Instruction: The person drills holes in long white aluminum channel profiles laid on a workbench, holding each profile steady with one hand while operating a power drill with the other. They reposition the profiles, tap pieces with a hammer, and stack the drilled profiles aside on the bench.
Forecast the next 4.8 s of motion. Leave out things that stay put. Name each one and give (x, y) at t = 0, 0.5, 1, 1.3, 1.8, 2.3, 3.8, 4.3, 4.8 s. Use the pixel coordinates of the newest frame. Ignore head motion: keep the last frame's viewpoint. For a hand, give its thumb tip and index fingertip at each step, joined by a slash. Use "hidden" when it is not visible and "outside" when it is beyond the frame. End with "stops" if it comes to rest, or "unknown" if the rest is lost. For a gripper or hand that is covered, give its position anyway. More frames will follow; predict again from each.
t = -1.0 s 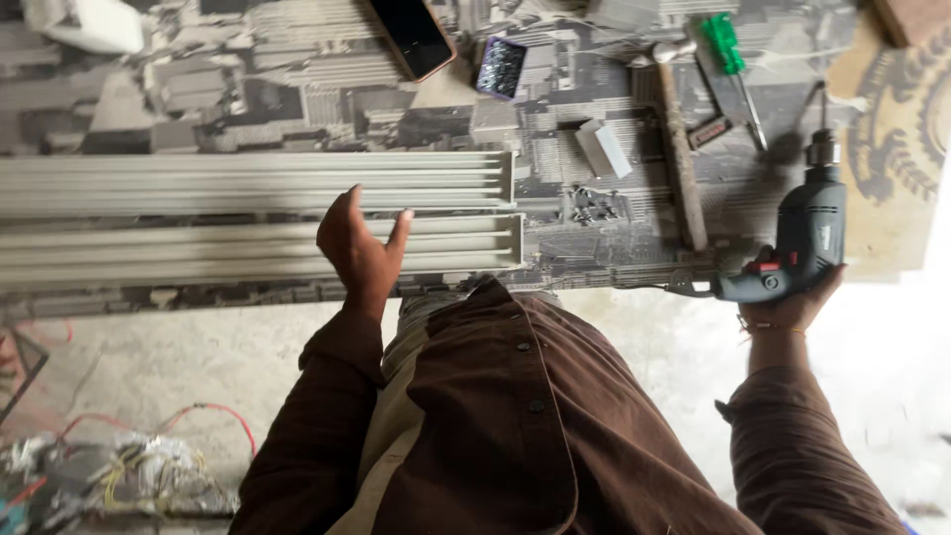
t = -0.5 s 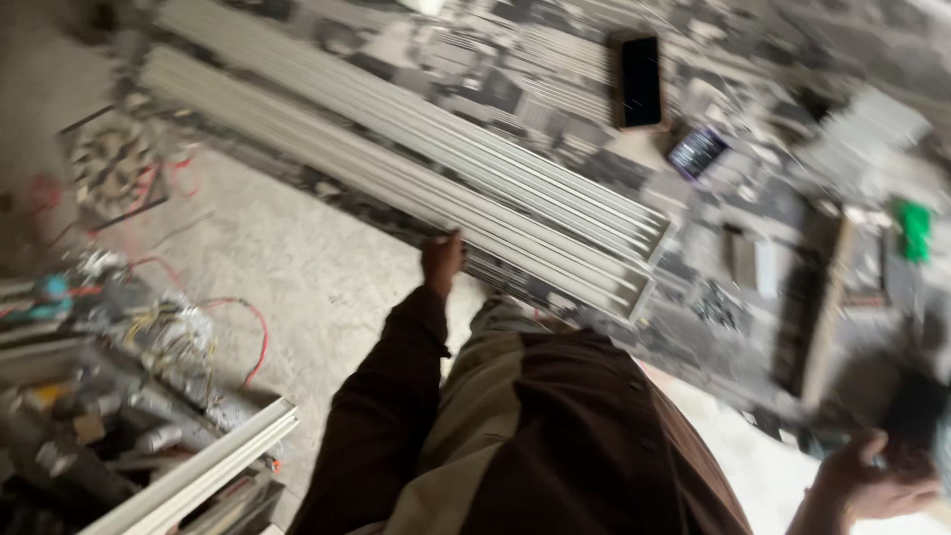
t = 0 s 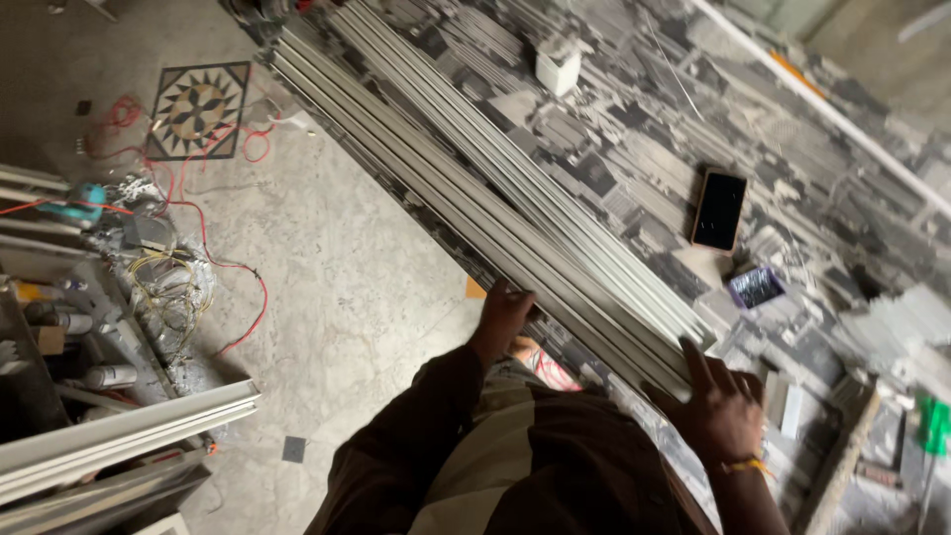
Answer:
long white aluminum channel profile: (483, 226) (654, 192) (598, 322) (541, 295) (473, 227) (468, 218) stops
long white aluminum channel profile: (513, 175) (513, 175) (513, 175) (513, 175) (513, 175) (513, 175) (757, 303) (574, 260) (518, 186)
left hand: (534, 288)/(528, 276) (588, 198)/(602, 167) (569, 287)/(559, 267) (549, 276)/(536, 263) (480, 278)/(522, 239) (487, 278)/(527, 239) (643, 284)/(676, 228) (591, 258)/(569, 232) (557, 279)/(610, 237)
right hand: (646, 388)/(686, 337) (631, 340)/(639, 306) (723, 370)/(715, 366) (667, 428)/(666, 424) (623, 383)/(593, 390) (643, 391)/(630, 404) outside (807, 437)/(768, 421) (686, 359)/(657, 351)

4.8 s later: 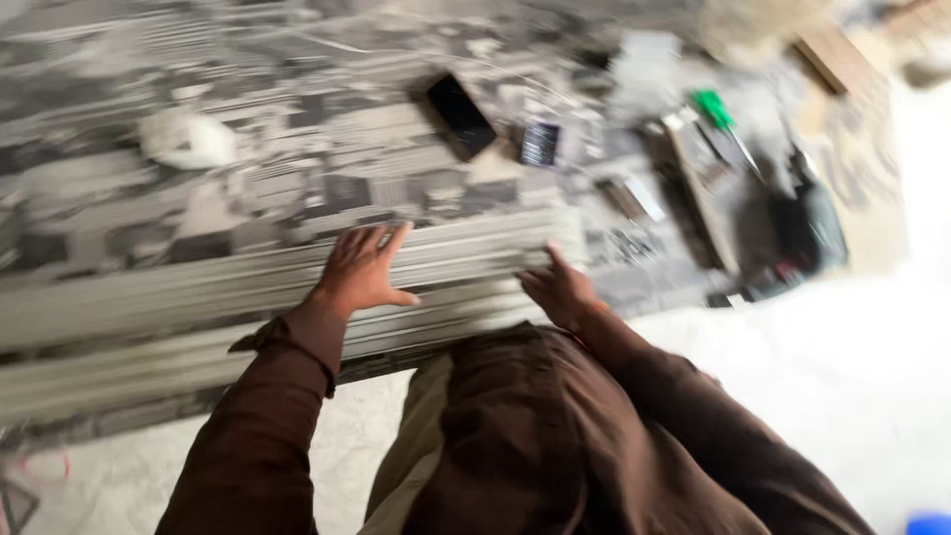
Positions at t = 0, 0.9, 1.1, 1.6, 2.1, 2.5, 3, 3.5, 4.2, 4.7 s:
long white aluminum channel profile: (290, 281) (319, 266) stops
small aluminum angle bracket: (645, 198) (645, 198) (644, 200) (624, 285) (593, 292) (579, 297) stops
small aluminum angle bracket: (627, 199) (627, 199) (627, 199) (627, 199) (627, 199) (627, 199) (627, 199) (641, 188) (571, 220) (558, 225)
left hand: (412, 298)/(405, 222) (424, 281)/(417, 223) (478, 340)/(474, 294) (477, 340)/(488, 285) (478, 342)/(492, 288) (480, 342)/(493, 286) (497, 347)/(498, 293) (486, 274)/(476, 202) (477, 277)/(479, 209) (477, 278)/(477, 208)
right hand: (553, 243)/(531, 253) (622, 202)/(633, 191) (629, 213)/(647, 197) (630, 286)/(629, 289) (596, 296)/(602, 290) (584, 302)/(581, 292) (620, 258)/(616, 249) (628, 195)/(635, 185) (566, 223)/(572, 208) (555, 228)/(559, 213)

